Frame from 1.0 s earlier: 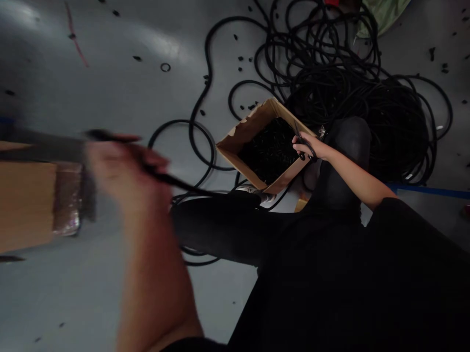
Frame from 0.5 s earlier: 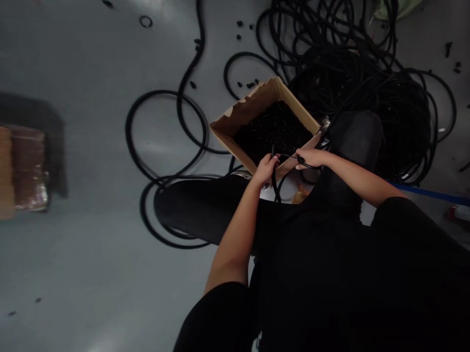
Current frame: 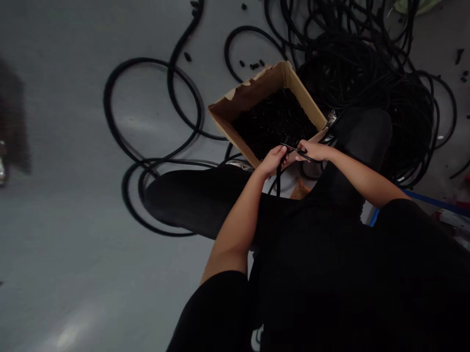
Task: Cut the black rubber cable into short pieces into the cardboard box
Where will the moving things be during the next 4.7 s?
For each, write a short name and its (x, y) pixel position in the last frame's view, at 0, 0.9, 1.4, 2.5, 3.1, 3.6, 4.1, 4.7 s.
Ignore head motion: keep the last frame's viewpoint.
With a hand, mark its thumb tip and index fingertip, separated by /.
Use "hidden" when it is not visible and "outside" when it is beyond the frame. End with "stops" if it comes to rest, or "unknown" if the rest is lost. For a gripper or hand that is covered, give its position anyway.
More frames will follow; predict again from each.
long black rubber cable: (279, 168) (278, 148) (280, 149) (277, 143) (282, 148) (281, 147) (279, 144) (281, 148)
left hand: (290, 144)/(289, 152) (284, 146)/(280, 148) (285, 149)/(282, 150) (278, 148)/(276, 151) (286, 150)/(286, 152) (281, 149)/(284, 151) (281, 149)/(283, 150) (286, 150)/(287, 150)

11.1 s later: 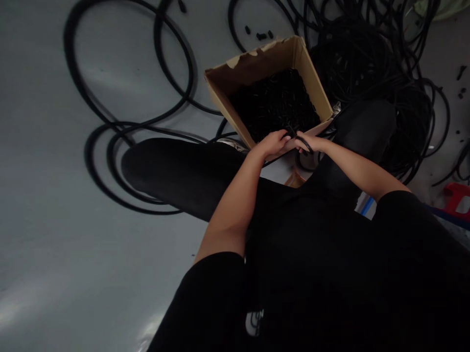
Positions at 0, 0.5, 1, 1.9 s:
right hand: (291, 143)/(296, 142) (296, 147)/(296, 144) (297, 149)/(298, 152) (296, 142)/(297, 140)

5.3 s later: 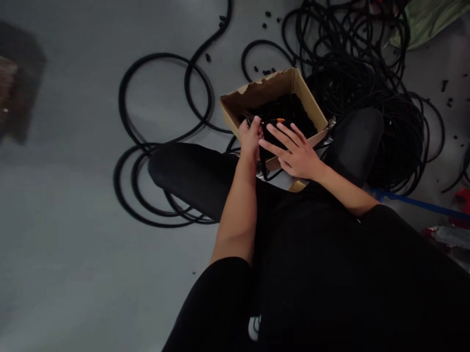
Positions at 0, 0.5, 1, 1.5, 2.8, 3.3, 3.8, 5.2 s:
black-handled scissors: (266, 123) (274, 123) (285, 128) (286, 136) hidden (290, 147) stops
long black rubber cable: (262, 159) (268, 158) (276, 159) (271, 153) (277, 152) (274, 143) stops
left hand: (258, 102)/(257, 121) (272, 110)/(267, 122) (286, 116)/(277, 127) (287, 128)/(279, 133) (278, 154)/(277, 153) (273, 149)/(271, 144) (270, 143)/(273, 140) (274, 144)/(278, 140)
right hand: (281, 160)/(252, 139) (290, 145)/(287, 122) (288, 141)/(286, 128) (282, 144)/(285, 138) unknown

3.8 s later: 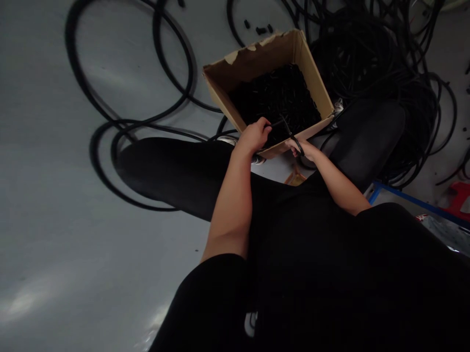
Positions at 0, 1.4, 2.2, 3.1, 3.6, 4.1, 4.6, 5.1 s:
long black rubber cable: (272, 125) (273, 127) (272, 123) (274, 124) (273, 123) (275, 126) (276, 129) (279, 133)
left hand: (269, 130)/(272, 126) (273, 132)/(278, 126) (272, 127)/(276, 121) (271, 125)/(275, 126) (269, 123)/(273, 128) (275, 129)/(276, 125) (277, 133)/(279, 131) (281, 137)/(284, 136)

